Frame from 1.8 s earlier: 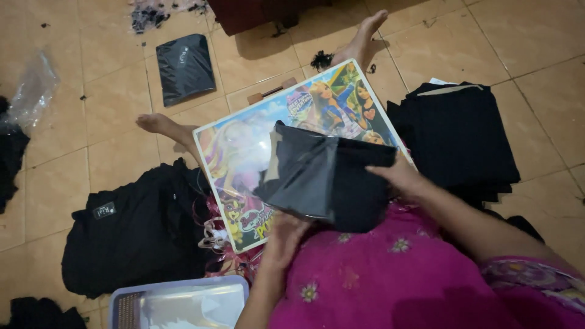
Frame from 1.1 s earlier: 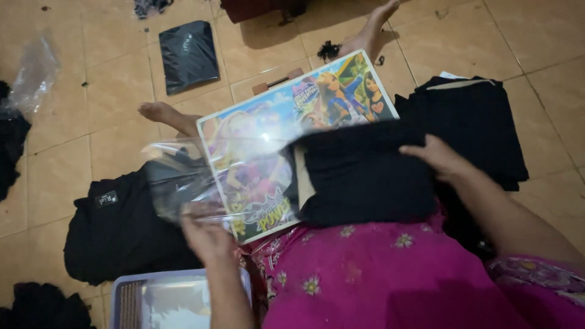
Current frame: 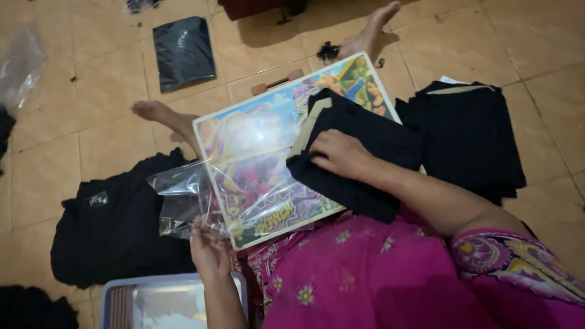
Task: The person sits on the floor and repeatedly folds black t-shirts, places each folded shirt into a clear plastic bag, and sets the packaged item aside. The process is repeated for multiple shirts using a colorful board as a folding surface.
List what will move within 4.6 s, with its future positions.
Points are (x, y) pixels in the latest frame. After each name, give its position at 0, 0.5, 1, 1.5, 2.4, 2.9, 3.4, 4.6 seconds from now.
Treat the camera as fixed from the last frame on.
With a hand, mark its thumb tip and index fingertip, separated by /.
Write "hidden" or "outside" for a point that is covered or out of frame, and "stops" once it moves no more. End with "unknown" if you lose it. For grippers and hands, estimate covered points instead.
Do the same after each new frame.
folded black t-shirt: (355, 155) (340, 152) (346, 153) (373, 157) (365, 142) (366, 161) (345, 170) (357, 160)
clear plastic bag: (215, 196) (212, 199) (212, 199) (227, 201) (243, 171) (234, 165) (232, 170) (254, 168)
left hand: (195, 228)/(199, 219) (198, 229)/(201, 222) (200, 227)/(205, 222) (200, 226)/(205, 219) (216, 183)/(200, 180) (265, 198)/(266, 193) (323, 182)/(303, 162) (296, 173)/(289, 143)
right hand: (314, 160)/(312, 152) (342, 129)/(344, 103) (390, 158)/(401, 117) (421, 153)/(423, 149) (395, 134)/(408, 112) (399, 152)/(393, 135) (372, 166)/(367, 146) (386, 156)/(372, 138)

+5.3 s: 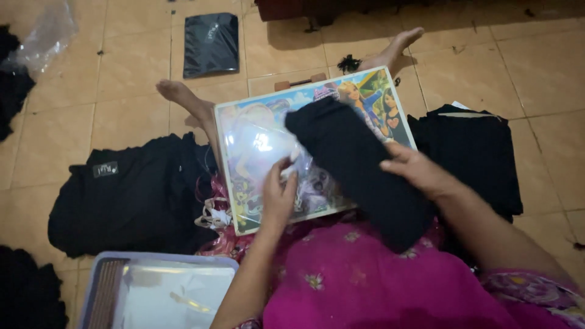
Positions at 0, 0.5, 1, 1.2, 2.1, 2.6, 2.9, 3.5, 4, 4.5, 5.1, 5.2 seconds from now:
folded black t-shirt: (358, 170) (373, 173) (366, 195) (364, 189) (341, 176) (345, 170) (342, 163) (329, 165) (324, 168) (324, 166) (324, 175) (323, 178)
clear plastic bag: (261, 151) (260, 143) (262, 141) (261, 143) (292, 126) (292, 124) (294, 110) (299, 101) (298, 107) (296, 108) (306, 111) (307, 114)
left hand: (293, 171)/(294, 161) (300, 175)/(298, 174) (294, 153)/(294, 153) (311, 161)/(309, 158) (292, 172)/(296, 172) (296, 168)/(297, 169) (296, 178)/(302, 177) (292, 180)/(292, 174) (290, 185)/(292, 176) (299, 188)/(295, 179) (286, 187)/(284, 180) (285, 191)/(284, 187)
right hand: (378, 168)/(372, 150) (396, 168)/(385, 150) (372, 183)/(361, 172) (364, 179)/(356, 167) (353, 168)/(349, 159) (353, 161)/(355, 157) (358, 158)/(354, 144) (367, 155)/(369, 135) (308, 169)/(305, 153) (294, 170)/(291, 140) (362, 157)/(359, 150) (362, 162)/(358, 159)

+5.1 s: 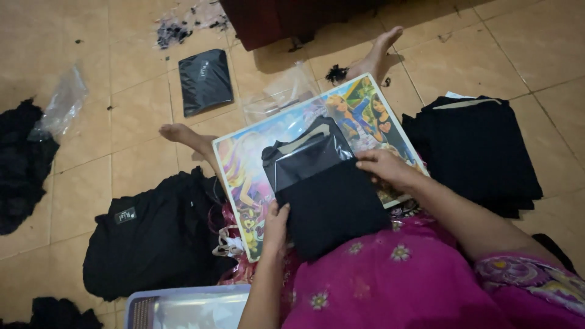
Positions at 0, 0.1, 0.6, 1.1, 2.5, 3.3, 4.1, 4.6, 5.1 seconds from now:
folded black t-shirt: (324, 187) (324, 190) (321, 190) (330, 184) (291, 140) (295, 142) (297, 133) stops
clear plastic bag: (297, 128) (299, 131) (300, 138) (317, 148) (288, 133) (301, 152) (302, 143) stops
left hand: (289, 205)/(288, 198) (289, 209)/(289, 204) (284, 215)/(290, 219) (283, 201)/(283, 195) (197, 159)/(199, 163) (295, 221)/(303, 204) (307, 208)/(314, 192) stops
right hand: (357, 164)/(354, 157) (358, 168)/(355, 166) (363, 186)/(362, 185) (373, 189)/(370, 188) (351, 77)/(345, 82) (360, 180)/(356, 177) (332, 212)/(329, 206) stops

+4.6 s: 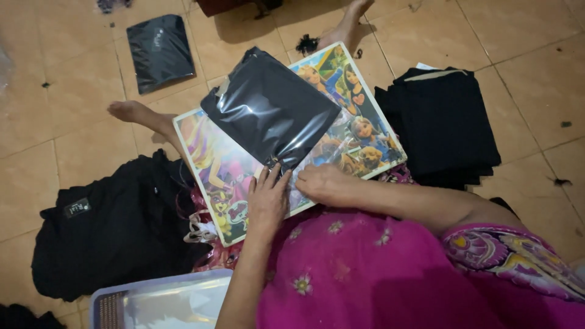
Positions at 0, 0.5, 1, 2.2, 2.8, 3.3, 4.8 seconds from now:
folded black t-shirt: (271, 110) (271, 110) (272, 112) (270, 110) (271, 112) (270, 111) (292, 138)
clear plastic bag: (277, 121) (276, 121) (278, 122) (276, 120) (277, 122) (276, 121) (295, 147)
left hand: (284, 188)/(290, 171) (284, 187)/(291, 171) (285, 187)/(290, 171) (284, 190)/(290, 172) (285, 189)/(290, 171) (284, 190)/(290, 171) (284, 235)/(288, 213)
right hand: (307, 190)/(305, 187) (309, 193)/(305, 189) (309, 198)/(306, 190) (308, 201)/(305, 194) (307, 195)/(305, 191) (306, 197)/(308, 192) (389, 196)/(375, 182)

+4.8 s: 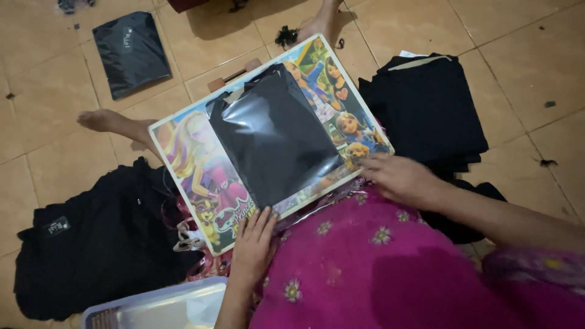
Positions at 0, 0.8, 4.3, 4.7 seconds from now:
folded black t-shirt: (274, 137) (277, 144) (169, 67) (169, 67)
clear plastic bag: (279, 146) (278, 146) (169, 67) (169, 67)
folded black t-shirt: (431, 110) (431, 110) (439, 109) (461, 89)
clear plastic bag: hidden hidden (127, 306) (100, 243)
left hand: (274, 237)/(276, 214) (262, 203)/(259, 202) (144, 303)/(146, 287) (208, 201)/(200, 181)
right hand: (377, 190)/(362, 177) (333, 162)/(331, 153) (468, 114)/(469, 112) (502, 104)/(501, 99)

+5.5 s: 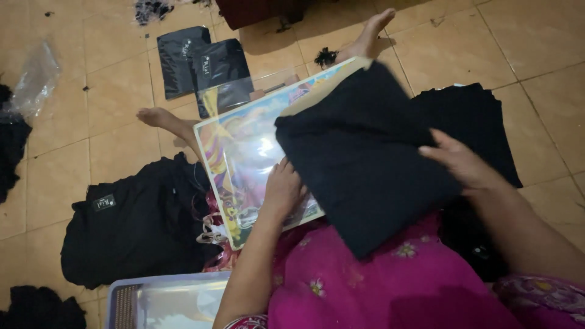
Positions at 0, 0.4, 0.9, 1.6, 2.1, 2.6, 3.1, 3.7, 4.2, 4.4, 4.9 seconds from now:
folded black t-shirt: (366, 157) (314, 170) (310, 168) (318, 181) (317, 171) (346, 153) (393, 177) (363, 173) (358, 192) (355, 191) (343, 173)
clear plastic bag: (251, 146) (241, 139) (241, 139) (241, 139) (241, 139) (259, 154) (234, 149) (226, 158) (229, 150) (221, 147) (257, 132)
left hand: (310, 180)/(306, 158) (264, 188)/(269, 177) (271, 189)/(259, 172) (286, 204)/(279, 189) (327, 198)/(309, 167) (288, 205)/(293, 196) (304, 192)/(297, 179) (291, 179)/(292, 178) (270, 168)/(270, 166) (293, 172)/(289, 173) (264, 185)/(261, 185)
right hand: (422, 150)/(421, 131) (347, 162)/(347, 145) (345, 163)/(340, 151) (354, 178)/(347, 163) (330, 181)/(327, 158) (358, 159)/(357, 145) (423, 165)/(404, 157) (380, 165)/(366, 159) (369, 179)/(356, 177) (360, 177)/(350, 177) (355, 163)/(349, 159)

